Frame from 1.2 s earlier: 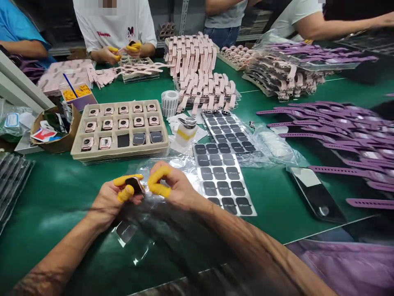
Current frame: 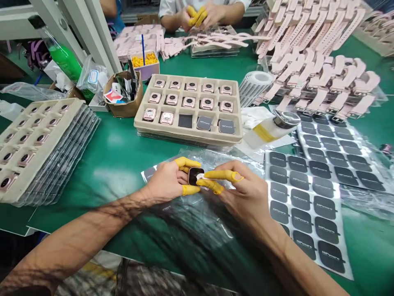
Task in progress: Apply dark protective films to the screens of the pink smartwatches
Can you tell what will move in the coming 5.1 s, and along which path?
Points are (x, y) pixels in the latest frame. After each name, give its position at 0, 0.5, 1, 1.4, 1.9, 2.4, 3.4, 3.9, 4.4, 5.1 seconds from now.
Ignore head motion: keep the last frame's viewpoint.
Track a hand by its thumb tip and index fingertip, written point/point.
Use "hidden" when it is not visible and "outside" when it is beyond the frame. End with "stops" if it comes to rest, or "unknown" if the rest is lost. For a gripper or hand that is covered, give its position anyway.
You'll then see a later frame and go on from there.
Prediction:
pink smartwatch body: (196, 176) (196, 175) (189, 161) (193, 167) (199, 179) (200, 181) (198, 177) (184, 120) stops
pink smartwatch body: (167, 118) (167, 118) (167, 118) (167, 118) (167, 118) (167, 118) (167, 118) (166, 116) (165, 114) (190, 161)
dark protective film: hidden hidden hidden hidden (213, 178) (200, 181) (198, 175) (184, 119) stops
small white wiping cloth: (201, 177) (195, 168) (231, 187) (228, 171) (228, 171) (228, 171) (228, 171) (228, 171) (228, 171) hidden
clear sheet of dark films: (161, 187) (161, 187) (161, 187) (168, 201) (170, 189) stops
left hand: (201, 196)/(199, 170) (201, 195)/(198, 172) (199, 178)/(191, 156) (202, 187)/(196, 162) (202, 194)/(201, 171) (202, 195)/(202, 172) (210, 190)/(199, 173) (177, 104)/(174, 96) (166, 114)/(166, 111) (205, 165)/(191, 154)
right hand: (201, 177)/(205, 177) (200, 170)/(201, 173) (205, 181)/(205, 176) (184, 199)/(172, 199) (216, 178)/(218, 171) (202, 182)/(205, 176) (211, 165)/(207, 171) (200, 175)/(192, 185) (194, 183)/(184, 179) (207, 175)/(214, 177)

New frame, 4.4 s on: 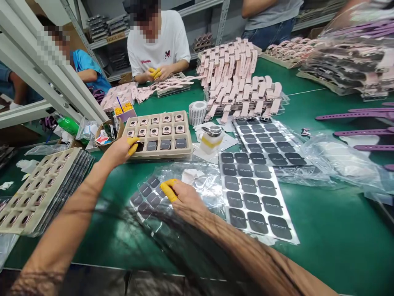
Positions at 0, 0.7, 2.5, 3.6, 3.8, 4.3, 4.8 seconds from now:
pink smartwatch body: (139, 146) (157, 176) (168, 182) (156, 172) (155, 174) (155, 172) (168, 185)
dark protective film: hidden hidden hidden hidden hidden (152, 194) (162, 184)
left hand: (139, 146)/(141, 143) (163, 176)/(161, 170) (173, 195)/(171, 177) (162, 179)/(161, 167) (161, 182)/(163, 170) (163, 181)/(163, 169) (174, 195)/(175, 180)
right hand: (163, 191)/(158, 190) (171, 183)/(179, 184) unknown

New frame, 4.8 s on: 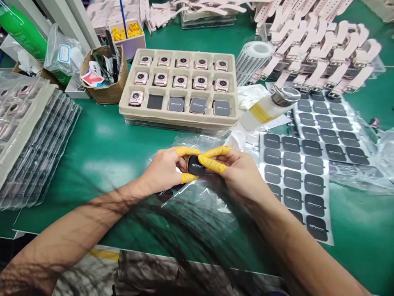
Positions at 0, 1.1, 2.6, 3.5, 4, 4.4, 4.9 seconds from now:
pink smartwatch body: (196, 165) (195, 165) (153, 102) stops
pink smartwatch body: (136, 99) (136, 99) (131, 98) (177, 154) (184, 165) (187, 165) (169, 140)
dark protective film: (196, 165) (195, 165) (153, 102) stops
small white wiping cloth: hidden hidden (241, 141) hidden hidden (194, 169) (222, 145)
left hand: (196, 177)/(198, 157) (194, 178)/(198, 157) (141, 100)/(138, 96) (201, 155)/(178, 146) (194, 179)/(189, 155) (195, 182)/(188, 158) (186, 153)/(172, 136)
right hand: (197, 167)/(203, 158) (196, 162)/(200, 154) (180, 175)/(175, 172) unknown

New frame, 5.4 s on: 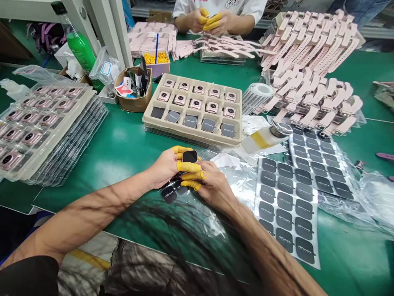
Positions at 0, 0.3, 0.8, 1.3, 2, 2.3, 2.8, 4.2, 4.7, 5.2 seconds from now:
pink smartwatch body: (190, 157) (189, 155) (184, 144) (195, 161) (201, 174) (202, 173) (201, 172) (156, 110) stops
pink smartwatch body: (164, 95) (164, 95) (164, 95) (164, 95) (164, 95) (164, 95) (164, 95) (165, 91) (174, 122) (185, 159)
dark protective film: hidden hidden (221, 178) (212, 176) (203, 173) (202, 173) (201, 172) (156, 109) stops
clear sheet of dark films: (174, 187) (175, 185) (206, 173) (187, 195) stops
left hand: (202, 170)/(192, 152) (200, 167)/(190, 151) (198, 159)/(182, 138) (204, 178)/(192, 154) (204, 186)/(199, 166) (204, 187)/(200, 167) (206, 187)/(199, 167) (166, 86)/(168, 87) (215, 188)/(195, 172) (205, 157)/(188, 150)
right hand: (186, 180)/(182, 180) (190, 182)/(183, 183) (218, 173)/(219, 173) unknown

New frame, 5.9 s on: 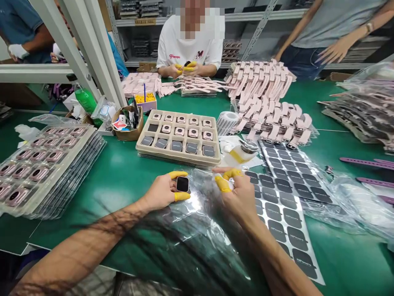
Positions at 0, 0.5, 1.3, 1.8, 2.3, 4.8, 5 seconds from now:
dark protective film: hidden hidden hidden hidden hidden (197, 247) (198, 195)
small white wiping cloth: (229, 183) (191, 193) (191, 192) (192, 192) (217, 180) (216, 178) hidden
right hand: (217, 175)/(220, 182) (194, 188)/(185, 186) (188, 183)/(187, 180) (188, 186)/(188, 183) (199, 176)/(200, 177) (199, 222)/(199, 224) (202, 192)/(198, 190)

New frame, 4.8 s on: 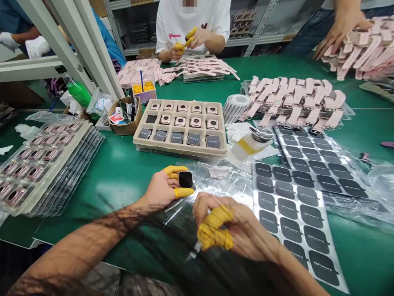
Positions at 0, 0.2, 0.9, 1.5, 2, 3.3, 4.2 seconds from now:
pink smartwatch body: (185, 179) (187, 182) (192, 187) (191, 189) (191, 189) (149, 115) hidden
dark protective film: (194, 251) (198, 192) (192, 186) (191, 189) (191, 189) (149, 114) hidden
left hand: (196, 196)/(186, 172) (198, 202)/(190, 174) (196, 204)/(194, 179) (195, 203)/(196, 181) (195, 203)/(195, 181) (153, 105)/(150, 108) (170, 120)/(171, 117)
right hand: (197, 223)/(197, 225) (202, 189)/(199, 186) (194, 185)/(197, 181) (191, 186)/(196, 182) (191, 186)/(197, 182) (180, 197)/(175, 198) (173, 211)/(170, 205)

